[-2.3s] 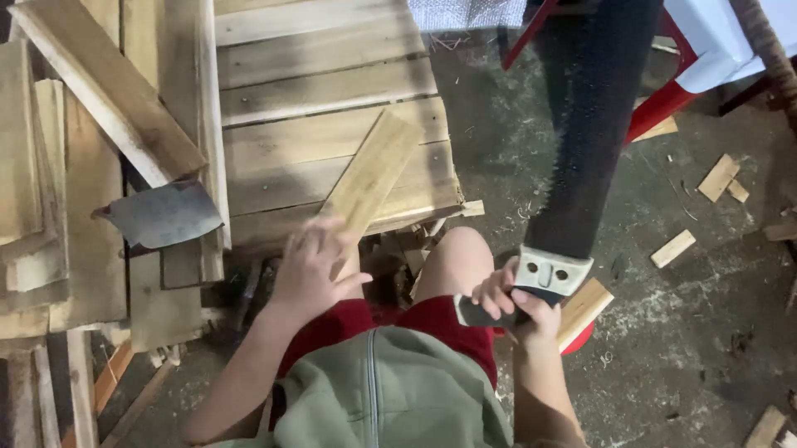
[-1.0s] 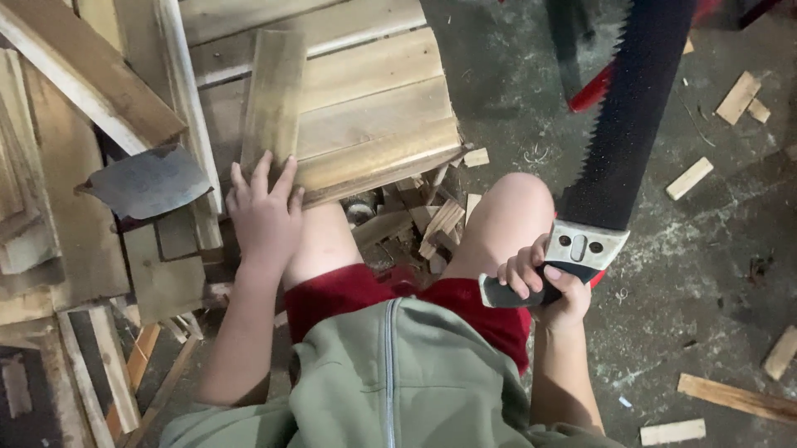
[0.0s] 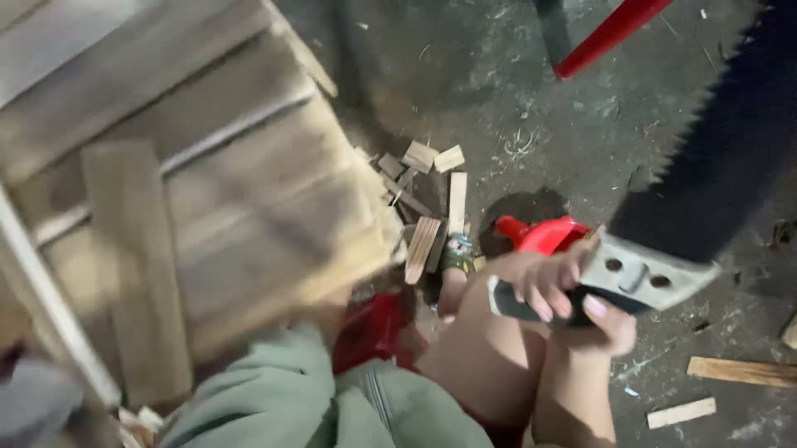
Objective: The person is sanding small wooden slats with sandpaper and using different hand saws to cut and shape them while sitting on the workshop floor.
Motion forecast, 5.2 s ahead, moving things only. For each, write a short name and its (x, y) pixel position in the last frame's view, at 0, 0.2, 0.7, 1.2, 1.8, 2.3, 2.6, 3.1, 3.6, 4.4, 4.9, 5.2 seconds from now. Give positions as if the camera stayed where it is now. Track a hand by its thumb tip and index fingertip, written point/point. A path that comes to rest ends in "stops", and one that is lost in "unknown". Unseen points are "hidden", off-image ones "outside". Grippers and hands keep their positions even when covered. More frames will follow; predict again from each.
hand saw with black handle: (710, 174) (734, 224) (744, 229) outside outside outside outside outside outside stops
narrow wooden slat: hidden hidden hidden hidden (368, 209) (290, 189) (267, 161) (277, 154) (269, 151) (332, 142) (351, 140) (363, 161)
sandpaper sheet: (35, 404) (35, 404) (35, 404) (35, 404) (35, 404) (35, 404) (35, 404) (35, 404) (35, 404) (104, 167) (338, 6) (329, 72)
left hand: (390, 253)/(383, 243) (391, 254)/(384, 247) (386, 247)/(380, 244) (378, 228)/(374, 231) (328, 221)/(342, 217) (256, 224)/(261, 211) (250, 210)/(254, 196) (268, 207)/(267, 190) (260, 208)/(258, 191) (326, 220)/(322, 198) (357, 202)/(342, 162) (358, 212)/(349, 168)
right hand: (598, 306)/(577, 287) (613, 353)/(591, 324) (618, 324)/(593, 286) (545, 180)/(530, 171) (502, 119)/(493, 120) (369, 88)/(410, 50) (360, 49)/(412, 13) (374, 44)/(426, 4) (399, 26)/outside (163, 190)/(125, 173) (390, 65)/(374, 46) (359, 105)/(337, 99)

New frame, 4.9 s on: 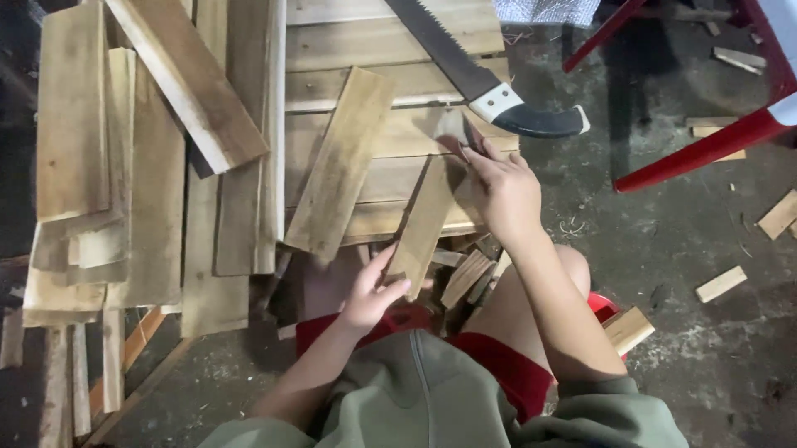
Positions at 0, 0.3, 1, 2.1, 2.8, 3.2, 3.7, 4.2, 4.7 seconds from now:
narrow wooden slat: (423, 227) (426, 245) (430, 229) (431, 222) (434, 226) (439, 222) (425, 225) (444, 215) (433, 228)
sandpaper sheet: (456, 131) (437, 175) (457, 132) (400, 214) (464, 169) (481, 158) (475, 155) (419, 223) (462, 181)
left hand: (418, 284)/(409, 242) (414, 291)/(411, 247) (409, 287)/(411, 248) (414, 269)/(402, 253) (406, 262)/(405, 244) (405, 256)/(410, 241) (402, 257)/(401, 237) stops
right hand: (474, 173)/(464, 156) (444, 203)/(425, 193) (473, 174)/(465, 155) (426, 238)/(403, 231) (467, 206)/(447, 180) (494, 185)/(477, 173) (485, 186)/(472, 172) (429, 251)/(411, 240) (481, 215)/(452, 195)

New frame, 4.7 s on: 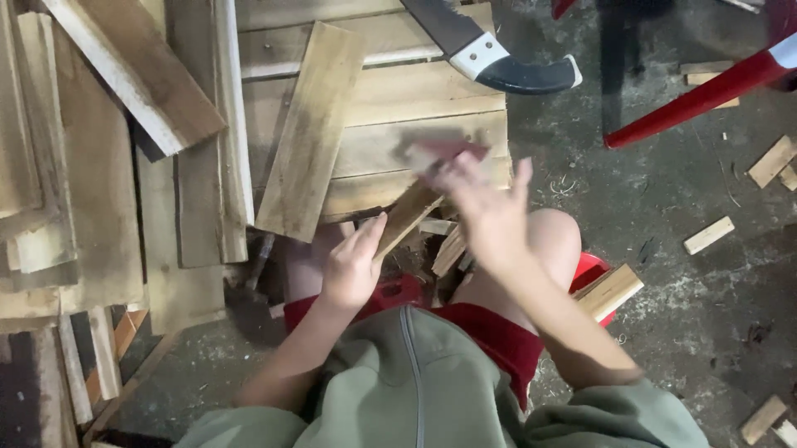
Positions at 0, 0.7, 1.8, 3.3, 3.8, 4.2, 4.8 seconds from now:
narrow wooden slat: (417, 205) (431, 195) (419, 208) (423, 217) (427, 216) (435, 208) (433, 222)
sandpaper sheet: (442, 156) (413, 198) (466, 140) (468, 157) (474, 146) (483, 125) (464, 143)
left hand: (386, 243)/(388, 213) (376, 247)/(388, 217) (374, 243)/(389, 210) (406, 258)/(406, 271) (409, 261)/(411, 267) (415, 263)/(413, 266) (419, 271)/(408, 267)
right hand: (468, 190)/(436, 169) (437, 220)/(421, 203) (484, 184)/(465, 157) (501, 190)/(481, 170) (497, 188)/(482, 167) (501, 159)/(489, 142) (485, 181)/(461, 165)

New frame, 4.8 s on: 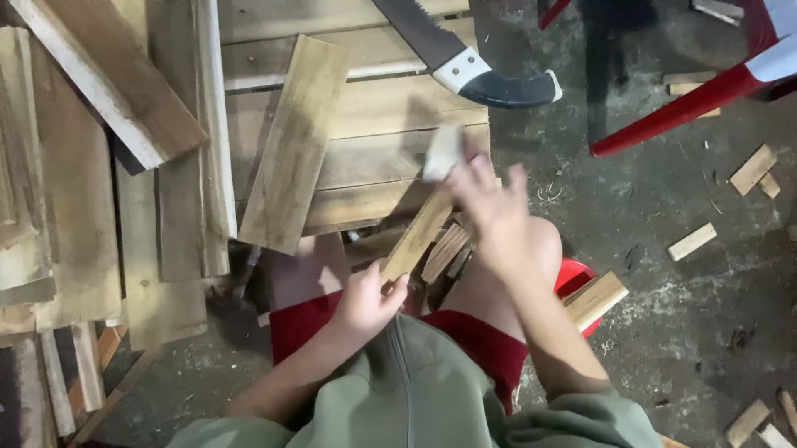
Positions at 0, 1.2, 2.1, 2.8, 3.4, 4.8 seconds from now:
narrow wooden slat: (421, 230) (438, 203) (437, 210) (440, 229) (443, 218) (451, 196)
sandpaper sheet: (450, 153) (376, 254) (402, 222) (458, 176) (507, 149) (411, 253)
left hand: (408, 279)/(397, 275) (404, 272)/(393, 275) (415, 273)/(394, 269) (386, 270)/(392, 226) (399, 250)/(401, 258) (391, 251)/(392, 257)
right hand: (471, 190)/(446, 174) (411, 271)/(381, 261) (427, 244)/(410, 242) (476, 210)/(463, 198) (512, 197)/(510, 178) (432, 278)/(412, 269)

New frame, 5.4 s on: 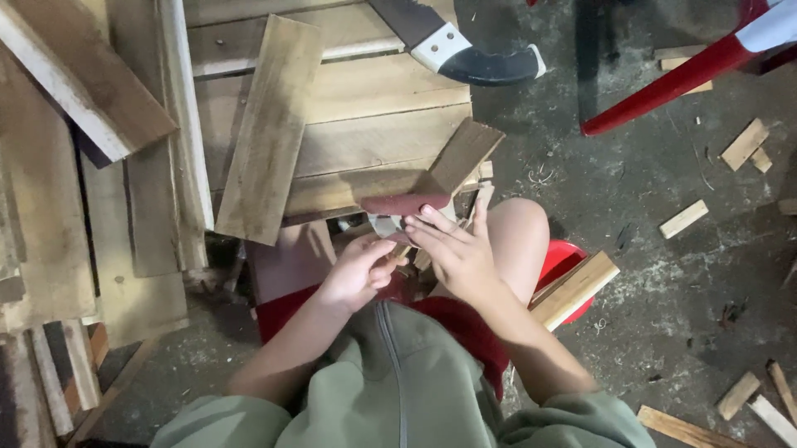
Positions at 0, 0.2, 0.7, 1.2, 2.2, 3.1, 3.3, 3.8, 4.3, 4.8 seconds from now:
narrow wooden slat: (448, 178) (431, 199) (425, 209) (426, 211) (426, 212) (443, 198) (426, 207) (413, 194) (409, 195) (402, 206)
sandpaper sheet: (401, 213) (477, 129) (489, 123) (474, 130) (452, 164) (403, 223) (475, 163) (419, 167) (451, 128) (432, 111)
left hand: (394, 238)/(388, 246) (400, 236)/(394, 256) (401, 250)/(385, 251) (404, 249)/(386, 252) (381, 248)/(390, 231) (383, 243)/(380, 234) (386, 241)/(391, 230) (383, 237)/(375, 229) (378, 235)/(369, 231) (376, 232)/(353, 230)
right hand: (427, 239)/(406, 226) (493, 165)/(485, 143) (484, 177)/(485, 147) (486, 187)/(475, 148) (472, 205)/(464, 186) (426, 257)/(409, 241) (486, 209)/(481, 178) (446, 199)/(429, 175) (466, 167)/(456, 140) (453, 147)/(449, 132)

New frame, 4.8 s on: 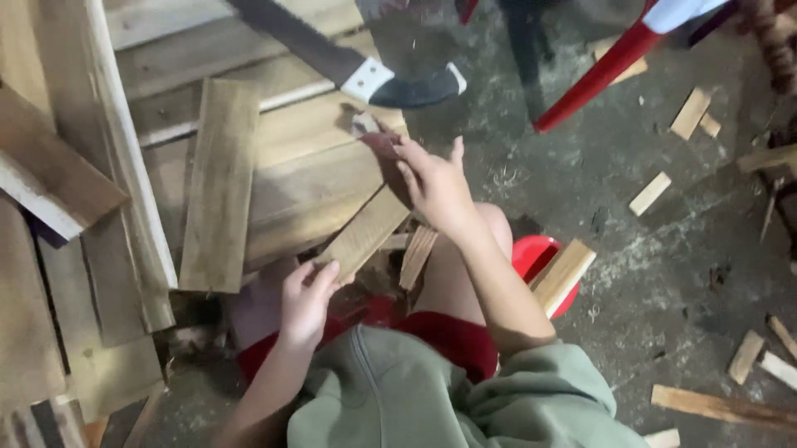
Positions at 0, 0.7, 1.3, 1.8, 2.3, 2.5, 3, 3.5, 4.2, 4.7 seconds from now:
hand saw with black handle: (318, 47) (309, 33) (319, 36) (579, 69) (499, 129) (470, 142) (476, 134) (469, 136) (437, 133) (439, 142)
narrow wooden slat: (367, 229) (394, 229) (397, 212) (421, 151) (419, 155) (399, 162) (409, 156) (398, 154) (383, 170) (375, 177)
sandpaper sheet: (380, 137) (197, 218) stops
left hand: (345, 258)/(326, 259) (340, 272)/(346, 253) (326, 237)/(310, 191) (382, 157)/(375, 140) (362, 152)/(361, 144) (359, 155)/(359, 140) (401, 176)/(400, 142) (403, 156)/(381, 135) (410, 121)/(358, 98) (397, 127)/(357, 106)
right hand: (402, 168)/(396, 154) (389, 99)/(396, 50) (435, 103)/(427, 89) (546, 182)/(550, 192) (482, 261)/(488, 266) (467, 263)/(471, 266) (468, 260)/(472, 259) (467, 257)/(470, 257) (453, 255)/(456, 253) (449, 257)/(455, 261)

